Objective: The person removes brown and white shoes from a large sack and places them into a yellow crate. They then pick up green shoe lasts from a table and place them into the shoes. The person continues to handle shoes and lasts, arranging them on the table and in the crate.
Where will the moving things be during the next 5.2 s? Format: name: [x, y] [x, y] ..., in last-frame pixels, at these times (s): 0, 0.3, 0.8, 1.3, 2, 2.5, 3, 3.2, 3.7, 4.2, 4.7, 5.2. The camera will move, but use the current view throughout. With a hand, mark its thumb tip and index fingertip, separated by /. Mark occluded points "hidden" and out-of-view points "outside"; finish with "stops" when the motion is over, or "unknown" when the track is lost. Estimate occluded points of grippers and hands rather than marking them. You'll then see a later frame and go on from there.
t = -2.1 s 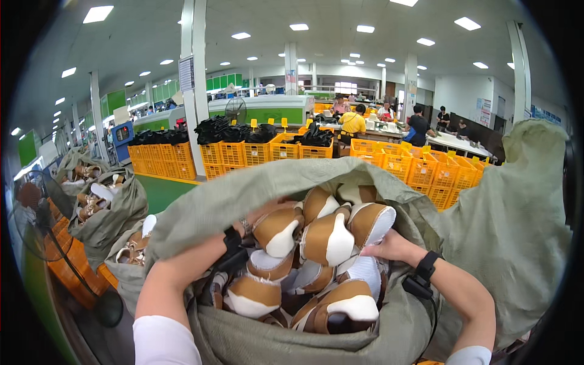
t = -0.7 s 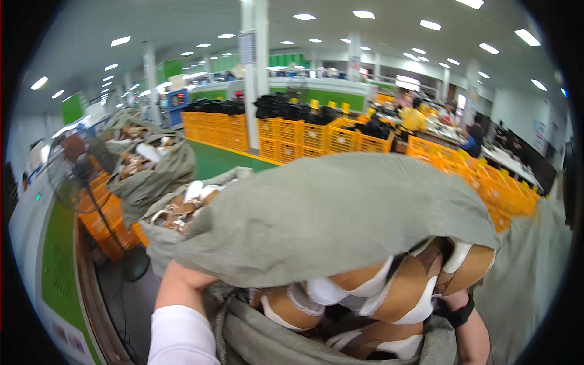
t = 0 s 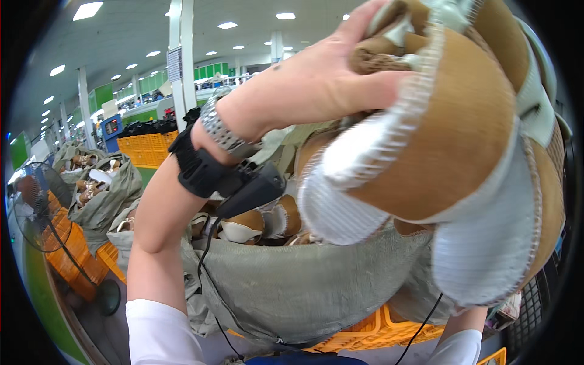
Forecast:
large grey-green woven sack: [297, 265] [297, 265] [297, 265] [297, 265] [297, 265] [258, 263] [240, 255] [230, 253] [219, 235] [233, 222] [210, 204] [210, 204]
bunch of brown and white shoes: [438, 146] [547, 249] hidden outside outside stops
bunch of brown and white shoes: hidden hidden hidden hidden hidden [260, 226] [260, 226] [260, 226] [260, 226] [261, 230] [251, 241] [265, 226]
right hand: [440, 225]/[447, 189] [513, 255]/[535, 209] unknown

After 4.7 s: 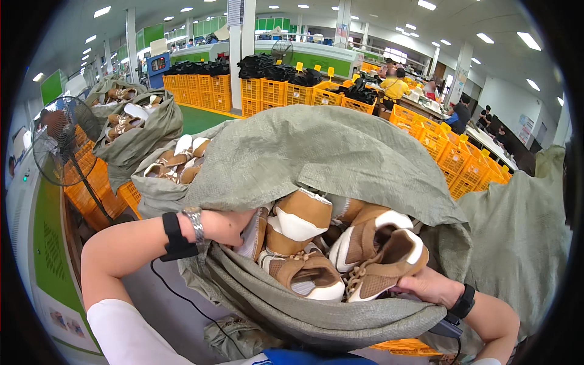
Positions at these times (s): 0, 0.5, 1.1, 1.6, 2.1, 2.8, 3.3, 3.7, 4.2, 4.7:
bunch of brown and white shoes: [333, 251] [353, 235] [344, 245] [390, 219] [528, 257] hidden hidden outside stops
left hand: [242, 232]/[264, 199] [305, 229]/[333, 176] [325, 241]/[347, 208] [364, 230]/[381, 165] unknown
right hand: [396, 279]/[385, 258] [398, 256]/[377, 257] [375, 249]/[356, 253] [410, 237]/[407, 222] [551, 254]/[553, 232] unknown

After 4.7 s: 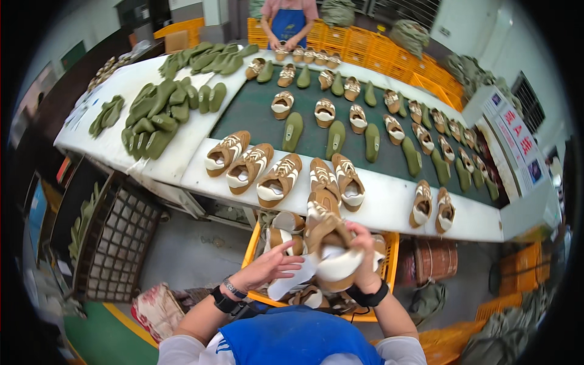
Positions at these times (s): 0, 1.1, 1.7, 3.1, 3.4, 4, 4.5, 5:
brown and white shoe: [330, 245] [259, 246] [187, 173] [216, 163] stops
brown and white shoe: hidden [293, 266] [199, 184] [284, 175] stops
brown and white shoe: hidden hidden hidden [296, 236] [269, 192] [264, 179] [241, 163] [237, 166]
brown and white shoe: hidden hidden hidden hidden [282, 249] [292, 258] [326, 263] [248, 166]
left hand: [281, 252]/[295, 246] [235, 255]/[246, 236] [175, 185]/[183, 172] [247, 175]/[271, 167] [247, 186]/[273, 173] [242, 175]/[262, 162] [228, 160]/[235, 150] [229, 135]/[244, 136]
right hand: [333, 251]/[342, 240] [310, 254]/[313, 253] [194, 201]/[210, 184] [308, 245]/[316, 242] [303, 263]/[310, 261] [297, 270]/[306, 269] [320, 288]/[327, 291] [240, 193]/[286, 194]

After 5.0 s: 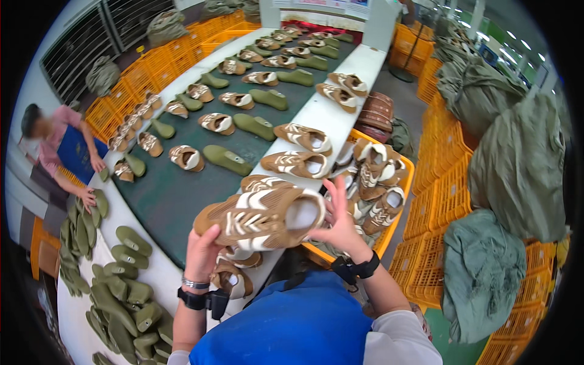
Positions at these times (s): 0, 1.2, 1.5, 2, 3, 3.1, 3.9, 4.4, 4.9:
brown and white shoe: [260, 219] [283, 170] stops
brown and white shoe: hidden [329, 238] [313, 246] [228, 222] [125, 294] [102, 252] [81, 239] hidden hidden
brown and white shoe: [383, 210] [383, 210] [383, 210] [392, 209] [136, 230] [145, 224] [103, 221] stops
brown and white shoe: hidden hidden hidden hidden hidden hidden hidden [352, 205] [365, 211]
left hand: [216, 227]/[219, 211] [260, 246]/[256, 226] [303, 275]/[306, 260] [206, 261]/[203, 239] [129, 269]/[127, 261] [118, 262]/[122, 260] [112, 238]/[110, 230] [245, 257]/[251, 250] [316, 245]/[314, 222]
right hand: [305, 231]/[323, 181] [344, 239]/[343, 228] [348, 228]/[341, 213] [398, 214]/[401, 218] [147, 262]/[140, 244] [144, 263]/[137, 244] [343, 186]/[342, 182] [350, 210]/[358, 208] [354, 248]/[360, 247]

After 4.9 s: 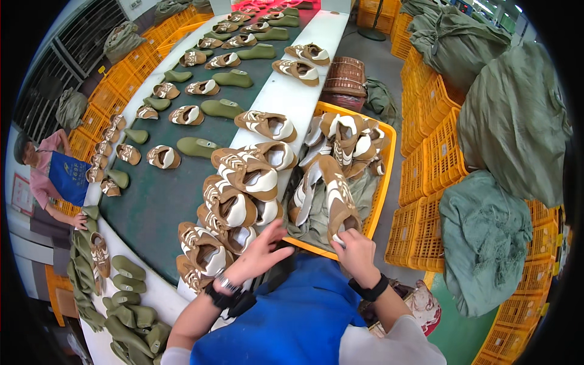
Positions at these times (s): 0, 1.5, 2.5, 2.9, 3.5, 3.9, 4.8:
brown and white shoe: [339, 201] [180, 229] [241, 232] [91, 287] [83, 283] [84, 272] [84, 272]
brown and white shoe: [305, 193] [304, 191] [291, 222] [106, 271] [79, 283] [71, 267] [71, 267]
green shoe last: [128, 267] [128, 267] [128, 267] [128, 267] [128, 267] [129, 267] [174, 183]
green shoe last: [129, 284] [129, 284] [129, 284] [129, 284] [129, 284] [125, 284] [137, 270]
left hand: [287, 250]/[282, 223] [181, 273]/[177, 251] [249, 242]/[259, 221] [153, 264]/[143, 241] [105, 267]/[106, 269] [139, 279]/[128, 278] [149, 273]/[141, 269]
right hand: [332, 243]/[339, 241] [302, 180]/[313, 176] [292, 190]/[283, 174] [261, 182]/[261, 164] [205, 190]/[203, 176] [136, 276]/[129, 262] [182, 184]/[179, 175]

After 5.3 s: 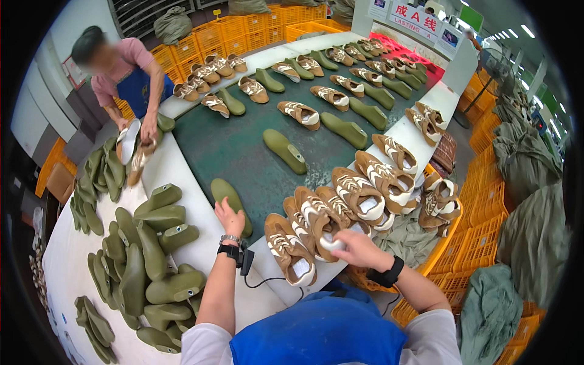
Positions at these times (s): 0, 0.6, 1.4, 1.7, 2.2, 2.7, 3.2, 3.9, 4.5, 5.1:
brown and white shoe: [318, 222] [264, 150] [252, 139] stops
green shoe last: [231, 206] [230, 205] [238, 195] [243, 191] [253, 190] stops
brown and white shoe: hidden hidden hidden hidden [449, 197] [434, 198] [442, 212] [431, 228] [404, 170] [408, 169]
brown and white shoe: hidden hidden hidden hidden hidden hidden hidden [452, 203] [452, 203] [432, 213]
left hand: [239, 212]/[230, 198] [296, 264]/[293, 245] [298, 270]/[294, 249] [294, 266]/[290, 244] [282, 264]/[282, 243] [281, 251]/[281, 229] [416, 236]/[416, 207] [372, 225]/[371, 217] [348, 221]/[348, 217] [355, 231]/[355, 228]
right hand: [332, 254]/[334, 241] [267, 162]/[266, 153] [250, 210]/[238, 200] [257, 209]/[244, 195] [408, 209]/[403, 203] [436, 195]/[446, 193] [443, 214]/[438, 205] [440, 259]/[446, 206] [402, 182]/[408, 163] [439, 223]/[435, 224]

